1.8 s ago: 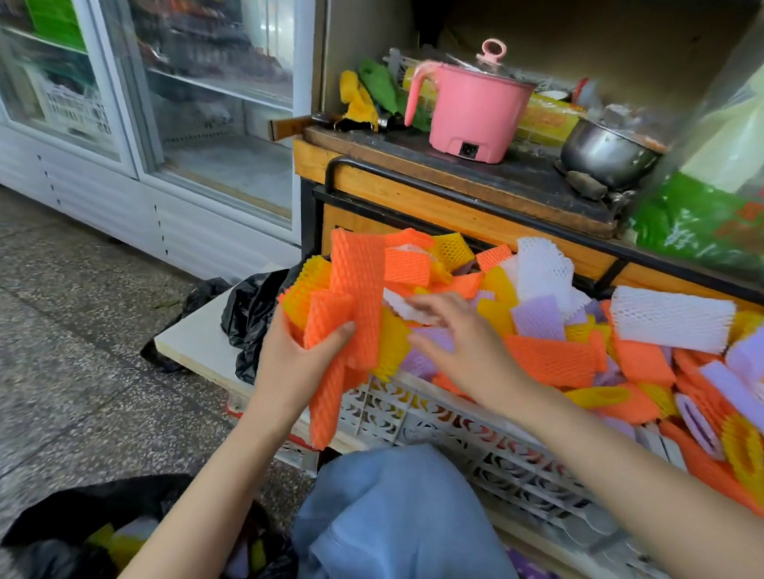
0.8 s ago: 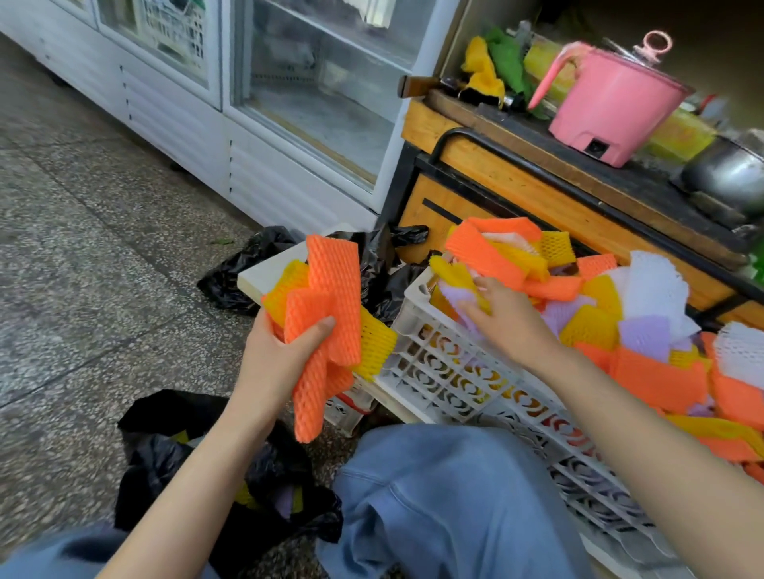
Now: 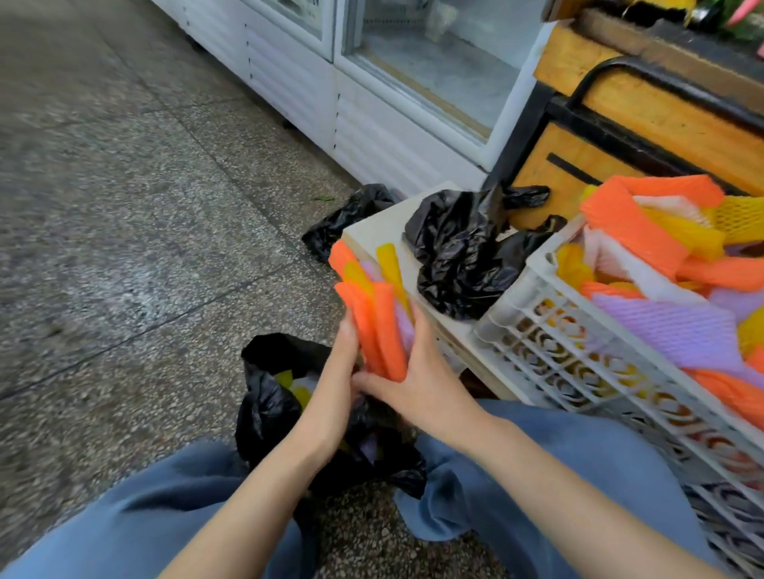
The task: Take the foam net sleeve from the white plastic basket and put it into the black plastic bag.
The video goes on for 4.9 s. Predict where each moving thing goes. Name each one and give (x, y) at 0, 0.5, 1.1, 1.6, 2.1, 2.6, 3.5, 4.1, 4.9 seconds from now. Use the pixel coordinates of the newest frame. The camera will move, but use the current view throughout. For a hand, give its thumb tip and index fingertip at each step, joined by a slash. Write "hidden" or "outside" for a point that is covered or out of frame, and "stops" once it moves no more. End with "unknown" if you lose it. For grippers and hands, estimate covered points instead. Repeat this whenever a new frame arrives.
black plastic bag: (304, 412) (308, 433) (307, 384) (294, 361) (305, 388) (323, 378) stops
bunch of mostly orange and yellow foam sleeves: (376, 316) (340, 364) (335, 339) (318, 383) hidden hidden hidden hidden hidden
bunch of white, yellow, purple and orange foam sleeves: hidden hidden hidden hidden hidden (659, 274) (737, 240) (754, 226) outside
left hand: (379, 316)/(387, 301) (276, 399)/(242, 389) (270, 368)/(274, 368) (263, 358)/(263, 351) (283, 368)/(264, 353) (567, 295)/(569, 269) (734, 221)/(718, 225) outside/(733, 224) outside
right hand: (353, 372)/(399, 293) (343, 388)/(361, 337) (336, 348)/(361, 318) (274, 406)/(274, 387) (338, 356)/(331, 338) (691, 315)/(710, 272) outside outside outside

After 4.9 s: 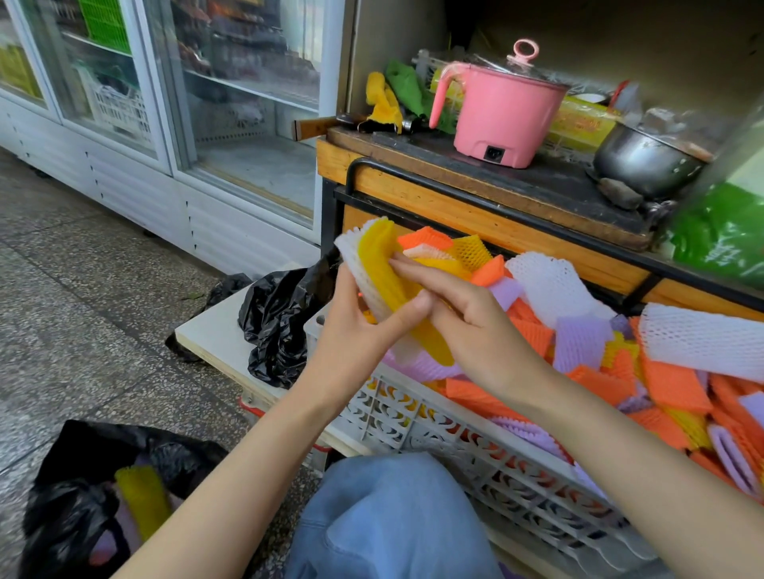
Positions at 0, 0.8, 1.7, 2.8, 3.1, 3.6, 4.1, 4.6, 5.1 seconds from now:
black plastic bag: (119, 495) (119, 495) (119, 495) (119, 495) (102, 512) (49, 508) (69, 477) (83, 474) (119, 477)
bunch of white, yellow, purple and orange foam sleeves: (392, 286) (331, 346) (360, 365) (70, 425) (103, 450) (73, 494) (104, 432) (51, 478) (195, 531)
left hand: (421, 294)/(400, 249) (331, 319)/(329, 319) (363, 353)/(347, 326) (135, 442)/(136, 409) (135, 563)/(89, 548) (70, 516)/(51, 534) (23, 503)/(18, 524) (9, 502)/(25, 505) (20, 490)/(21, 503)
right hand: (410, 294)/(385, 258) (430, 290)/(437, 271) (482, 377)/(486, 352) (149, 444)/(193, 368) (164, 465)/(202, 415) (114, 511)/(164, 481) (164, 453)/(193, 411) (141, 477)/(156, 430) (233, 479)/(242, 464)

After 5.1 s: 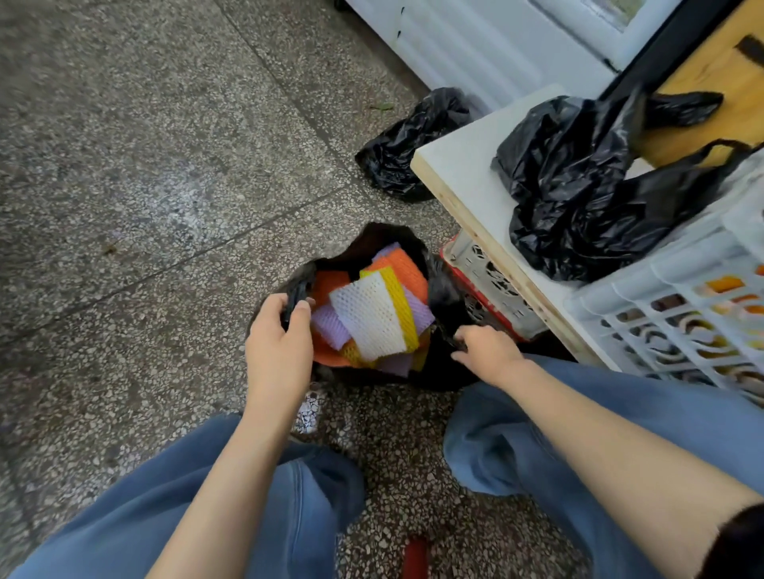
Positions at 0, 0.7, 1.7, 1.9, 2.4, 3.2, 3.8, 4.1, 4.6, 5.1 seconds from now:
black plastic bag: (370, 310) (459, 423) (472, 411) stops
left hand: (302, 297)/(304, 312) (402, 369)/(400, 361) outside outside outside outside outside outside outside outside
right hand: (451, 344)/(456, 330) (563, 407)/(544, 376) outside outside outside outside outside outside unknown

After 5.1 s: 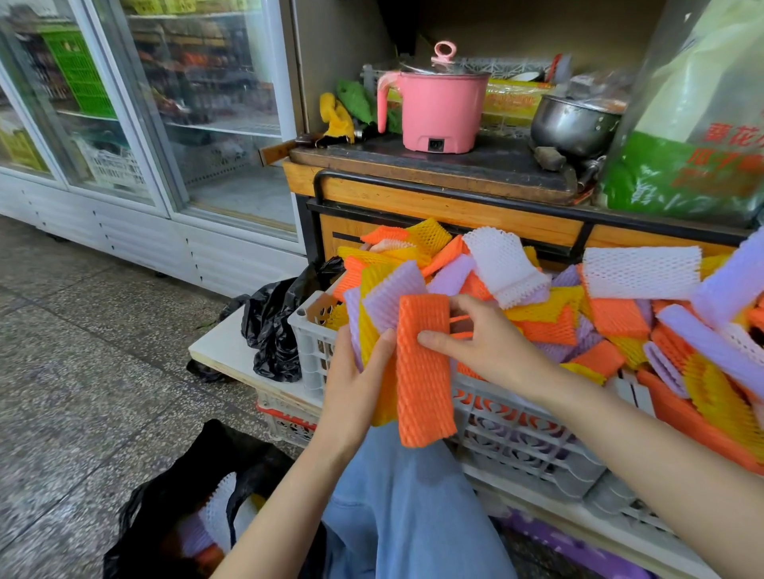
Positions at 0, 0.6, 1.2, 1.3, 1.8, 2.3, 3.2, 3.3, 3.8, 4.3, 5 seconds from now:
black plastic bag: (203, 501) (203, 501) (203, 501) (203, 501) (203, 501) (203, 501) (214, 540) (209, 539) (210, 526) (203, 521) (233, 514)
bunch of purple, yellow and orange foam sleeves: (403, 352) (398, 363) (415, 362) (421, 364) (372, 377) (241, 415) (227, 459) (211, 498) (212, 444) (179, 516) (227, 501)
left hand: (393, 327)/(388, 312) (380, 336)/(377, 338) (433, 358)/(401, 328) (440, 361)/(411, 331) (389, 366)/(361, 355) (206, 412)/(226, 425) (139, 499)/(133, 494) (127, 488)/(124, 490) (123, 485)/(124, 485) (110, 489)/(107, 486) (212, 458)/(200, 460)
right hand: (413, 335)/(423, 305) (415, 322)/(421, 311) (519, 393)/(515, 355) (537, 401)/(537, 385) (456, 315)/(464, 305) (236, 443)/(266, 385) (220, 479)/(247, 440) (213, 516)/(228, 463) (214, 463)/(239, 416) (194, 529)/(189, 511) (270, 395)/(259, 391)

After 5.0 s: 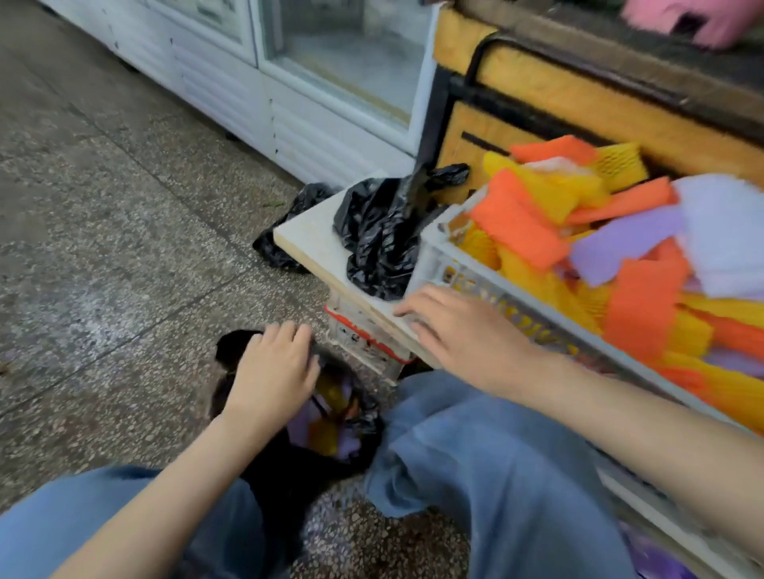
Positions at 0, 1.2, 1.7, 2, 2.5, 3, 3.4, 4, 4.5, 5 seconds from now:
bunch of orange, yellow and white foam sleeves: (519, 221) (575, 193) (571, 228) (468, 238) (438, 263) (520, 264) (512, 277) (477, 293) (385, 281) (258, 306)
left hand: (313, 363)/(300, 360) (579, 199)/(559, 207) (595, 220)/(569, 188) (479, 242)/(472, 209) (452, 251)/(429, 234) (516, 226)/(505, 219) (536, 274)/(498, 235) (510, 285)/(462, 255) (420, 285)/(351, 265) (263, 285)/(230, 277)
right hand: (407, 321)/(391, 311) (702, 255)/(716, 242) (595, 186)/(614, 158) (540, 249)/(555, 225) (552, 241)/(567, 232) (546, 239)/(538, 227) (588, 248)/(589, 216) (617, 253)/(636, 234) (409, 296)/(398, 244) (342, 376)/(331, 355)

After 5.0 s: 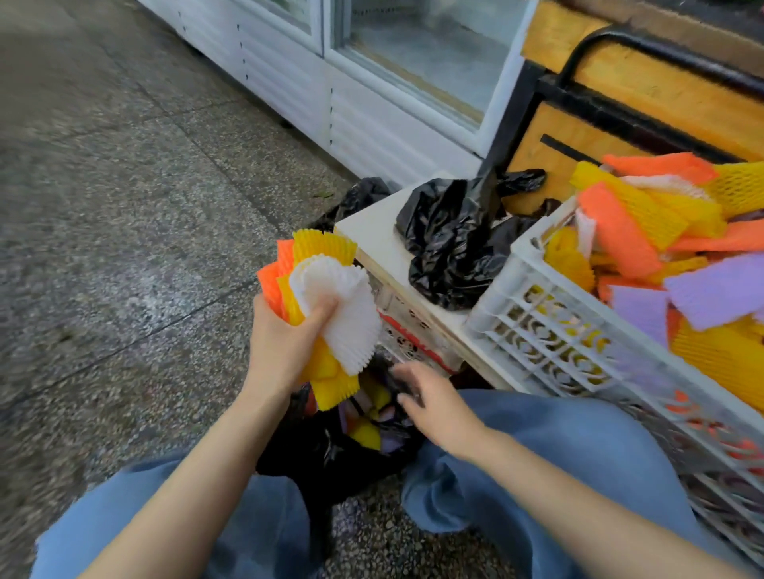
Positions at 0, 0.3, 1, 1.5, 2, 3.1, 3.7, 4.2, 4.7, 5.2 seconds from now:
black plastic bag: (340, 436) (328, 437) (323, 438) (343, 435) (373, 434) (388, 365) stops
bunch of orange, yellow and white foam sleeves: (322, 313) (299, 318) (345, 333) (388, 423) (413, 425) (366, 325) stops
bunch of white, purple and orange foam sleeves: hidden hidden hidden hidden hidden outside outside (666, 303) (672, 290) (700, 252)
left hand: (337, 295)/(295, 280) (301, 300)/(270, 284) (331, 318)/(313, 302) (398, 410)/(371, 377) (407, 438)/(386, 406) (721, 301)/(719, 262) outside/(758, 274) (663, 293)/(639, 272) (662, 275)/(629, 252) (746, 268)/(664, 207)
right hand: (399, 392)/(388, 368) (372, 432)/(367, 393) (391, 368)/(389, 370) (424, 393)/(422, 403) (455, 412)/(455, 402) outside outside outside outside (665, 321)/(682, 246)

